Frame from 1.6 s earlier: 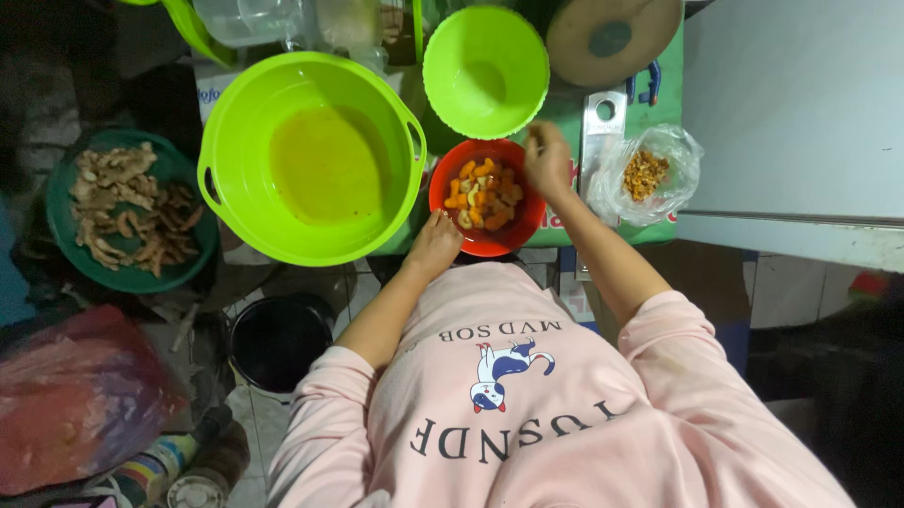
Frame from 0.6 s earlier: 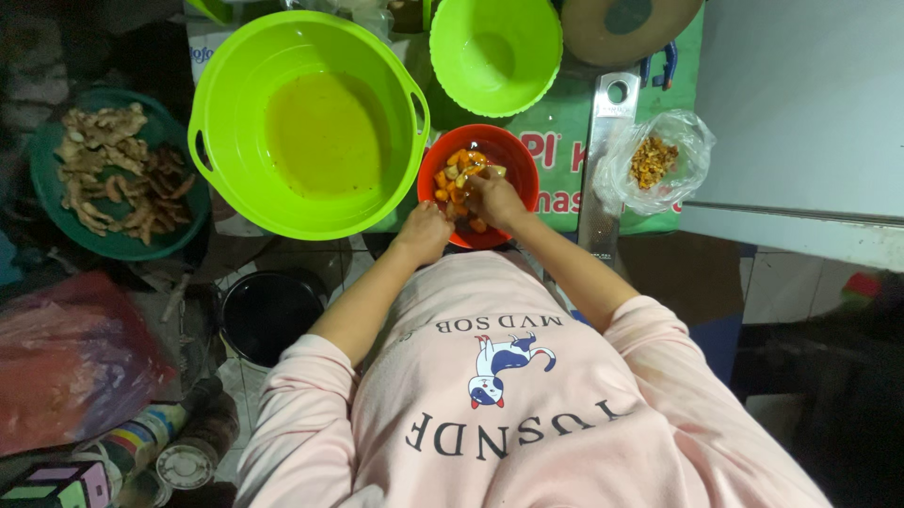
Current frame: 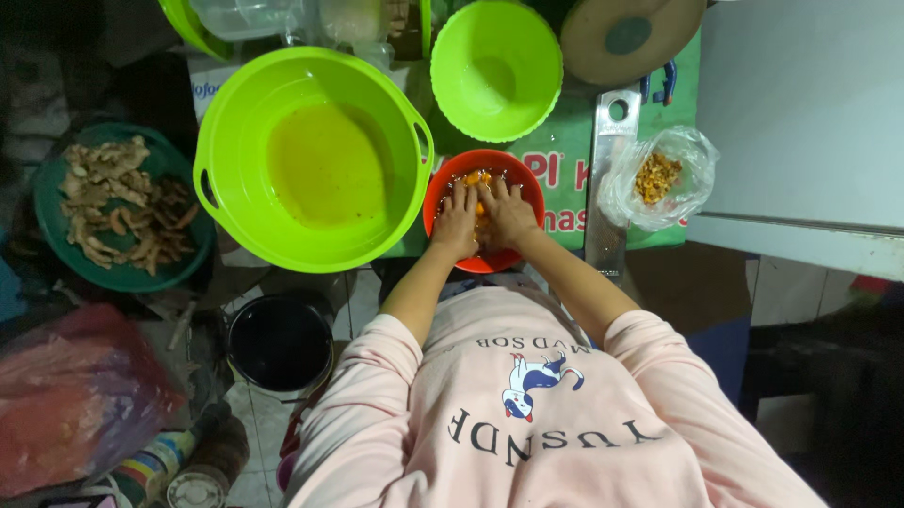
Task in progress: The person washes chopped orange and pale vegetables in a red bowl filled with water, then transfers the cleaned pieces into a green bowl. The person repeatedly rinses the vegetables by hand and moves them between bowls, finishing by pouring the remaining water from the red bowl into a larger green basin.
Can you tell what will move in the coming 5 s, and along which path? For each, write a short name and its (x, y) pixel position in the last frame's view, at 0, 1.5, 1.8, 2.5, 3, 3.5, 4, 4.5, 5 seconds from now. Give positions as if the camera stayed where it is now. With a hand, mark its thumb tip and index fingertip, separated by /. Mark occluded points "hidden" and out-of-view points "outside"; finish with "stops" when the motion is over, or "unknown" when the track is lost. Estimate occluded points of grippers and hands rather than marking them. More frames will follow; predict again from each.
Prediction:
left hand: (477, 244)/(471, 184) (467, 212)/(462, 185) (474, 238)/(462, 184) (464, 218)/(452, 190) (480, 243)/(458, 184) (464, 230)/(457, 189) (476, 228)/(459, 181) (468, 227)/(466, 190) (477, 214)/(450, 176)
right hand: (484, 244)/(480, 179) (483, 208)/(490, 194) (490, 233)/(481, 177) (483, 230)/(481, 199) (488, 244)/(469, 178) (472, 232)/(482, 180) (480, 208)/(476, 166) (475, 228)/(484, 179) (484, 209)/(485, 156)

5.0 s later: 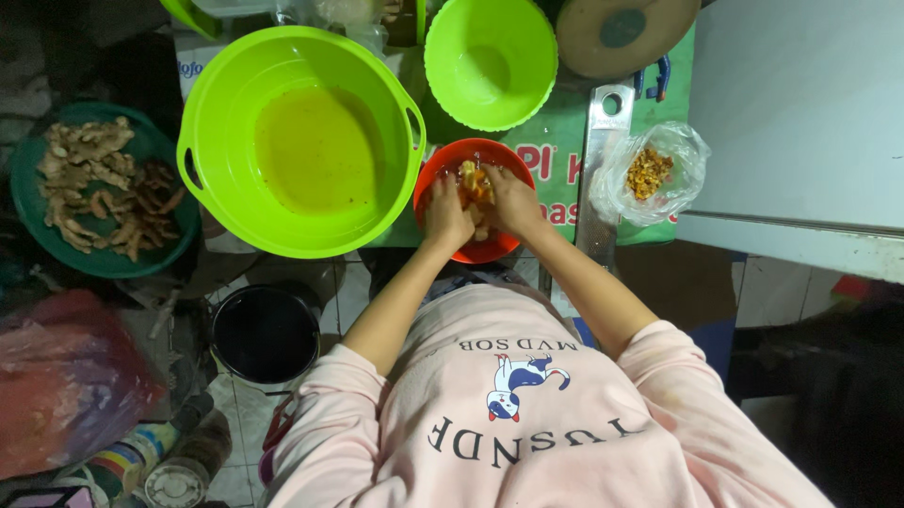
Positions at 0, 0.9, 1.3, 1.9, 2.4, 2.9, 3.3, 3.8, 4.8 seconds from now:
left hand: (471, 211)/(443, 172) (475, 204)/(446, 184) (471, 237)/(456, 173) (467, 199)/(452, 188) (466, 224)/(459, 167) (469, 198)/(451, 187) (479, 225)/(455, 172) (464, 224)/(458, 181) (470, 225)/(463, 183)
right hand: (478, 206)/(480, 152) (486, 221)/(488, 174) (487, 238)/(468, 172) (473, 201)/(476, 186) (481, 238)/(467, 177) (480, 207)/(482, 183) (479, 214)/(473, 165) (474, 223)/(482, 173) (477, 222)/(479, 172)

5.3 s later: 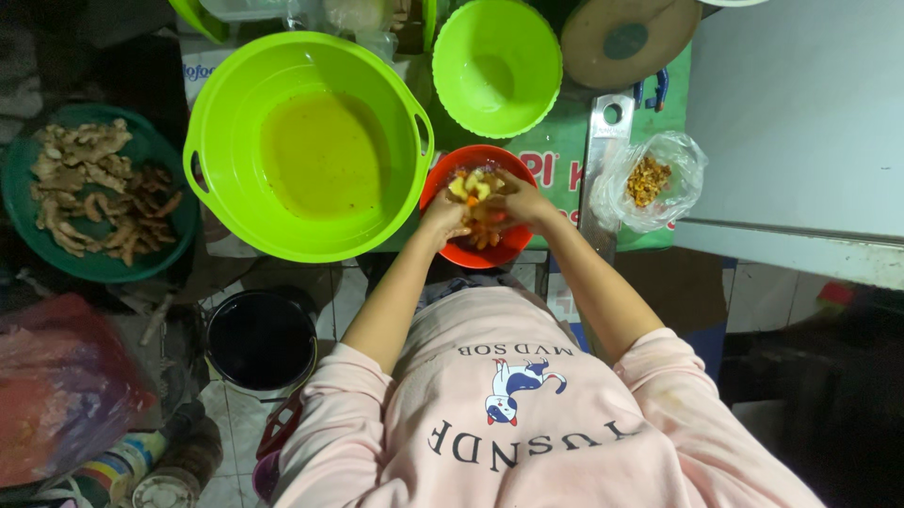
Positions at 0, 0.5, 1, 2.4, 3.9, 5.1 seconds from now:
red bowl: (479, 206) (479, 206) (479, 206) (479, 206) (486, 209) (500, 218)
chopped orange and pale vegetables: (476, 199) (475, 191) (477, 203) (471, 192) (467, 213) (489, 214)
left hand: (469, 214)/(468, 192) (467, 228)/(465, 180) (470, 201)/(455, 190) (472, 227)/(463, 184) (462, 261)/(444, 237) (463, 239)/(452, 218)
right hand: (491, 204)/(498, 173) (475, 236)/(475, 177) (495, 198)/(493, 180) (475, 213)/(473, 163) (487, 236)/(468, 203) (476, 241)/(485, 219)

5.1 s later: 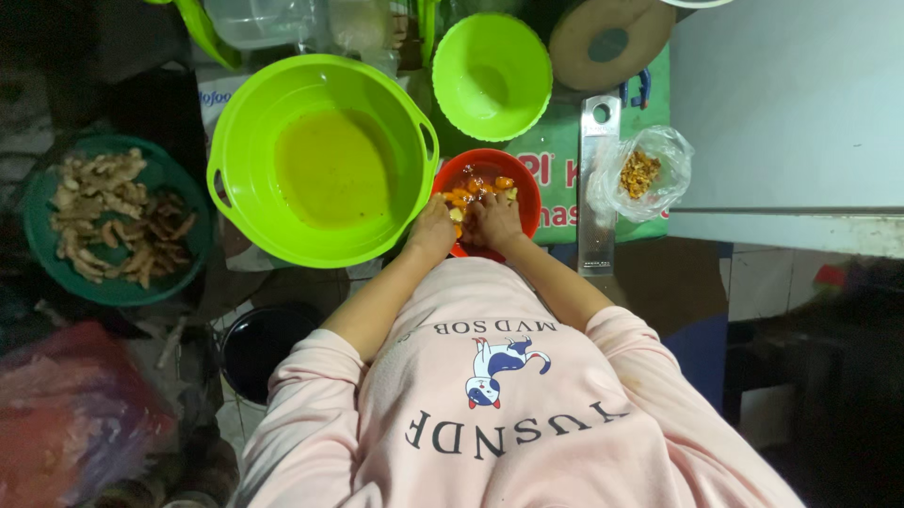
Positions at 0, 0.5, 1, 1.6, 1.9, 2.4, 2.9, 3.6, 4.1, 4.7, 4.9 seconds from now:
small green bowl: (492, 78) (492, 78) (497, 73) (550, 100) (585, 151) (584, 163) (586, 171) (600, 180) stops
pale yellow vegetable piece: hidden (499, 171) (519, 104) (614, 154) stops
left hand: (454, 232)/(441, 212) (445, 230)/(440, 227) (441, 232)/(435, 229) (437, 230)/(432, 225) (436, 231)/(431, 227) (432, 232)/(428, 227) (436, 230)/(430, 223) (417, 251)/(424, 218) (444, 244)/(449, 233) (424, 226)/(439, 208) (413, 222)/(437, 192)
right hand: (467, 234)/(475, 211) (502, 174)/(501, 165) (517, 144)/(510, 121) (567, 165)/(562, 162) (581, 210)/(578, 205) (581, 220)/(578, 218) (586, 229)/(577, 206) (519, 175)/(515, 147) (511, 150)/(505, 141) (551, 201)/(563, 175) (570, 229)/(563, 219)

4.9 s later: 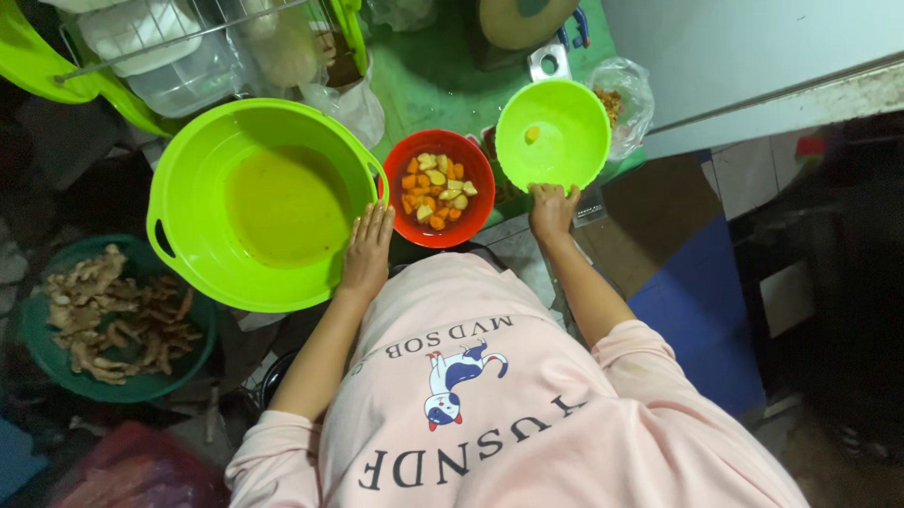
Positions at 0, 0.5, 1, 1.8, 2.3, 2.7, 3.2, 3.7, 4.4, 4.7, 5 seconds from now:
red bowl: (438, 189) (438, 189) (438, 189) (438, 189) (438, 189) (438, 189) (418, 195) (417, 177) (403, 156) stops
small green bowl: (552, 137) (547, 151) (532, 161) (532, 161) (532, 161) (532, 161) (532, 161) (532, 161) (524, 160) (509, 133) (513, 105)
chopped orange and pale vegetables: (436, 190) (436, 190) (415, 193) stops
left hand: (377, 244)/(389, 207) (377, 239)/(385, 205) (364, 247)/(369, 217) (388, 229)/(371, 166) (380, 219)/(369, 181) (384, 230)/(378, 203) (381, 228)/(374, 209) (377, 235)/(371, 211) (388, 229)/(379, 216) (386, 232)/(379, 228) (383, 226)/(378, 218)
right hand: (541, 196)/(531, 187) (532, 219)/(522, 188) (435, 217)/(421, 197) (446, 200)/(435, 191) (456, 210)/(450, 196) (442, 194)/(443, 175) (451, 214)/(450, 212) (452, 200)/(450, 194) (509, 210)/(512, 203) (505, 181)/(503, 177) (568, 175)/(569, 174)

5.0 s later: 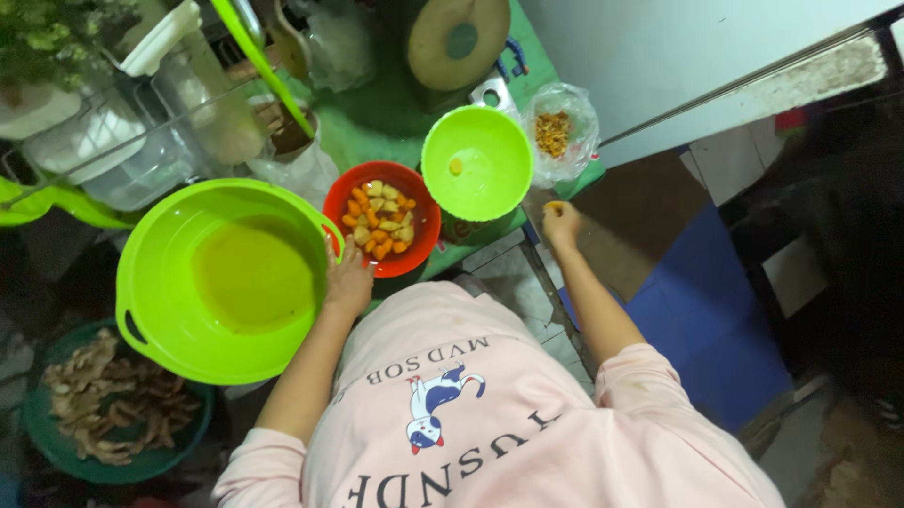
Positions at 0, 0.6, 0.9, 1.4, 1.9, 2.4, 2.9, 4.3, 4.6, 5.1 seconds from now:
clear plastic bag of orange peelings: (558, 133) (568, 93) (565, 83) (566, 70) (572, 87) (574, 100) (415, 40) (368, 61) stops
long flat steel blade with hole: (535, 193) (535, 193) (535, 193) (535, 193) (535, 193) (535, 193) (535, 193) (539, 174) (548, 147) (563, 65)
left hand: (373, 270)/(367, 264) (392, 245)/(390, 224) (418, 200)/(419, 173) (448, 182)/(446, 159) (455, 201)/(453, 182) (413, 220)/(408, 200) (406, 226)/(403, 201) (403, 231)/(400, 205) (404, 231)/(402, 203) (401, 224)/(399, 205)
right hand: (546, 198)/(548, 197) (585, 107)/(609, 84) (559, 89)/(564, 34) (585, 68)/(588, 62) (562, 92)/(565, 29) (593, 73)/(592, 56) (461, 8)/outside (531, 206)/(569, 176) (559, 178)/(565, 173) (608, 160)/(609, 151)

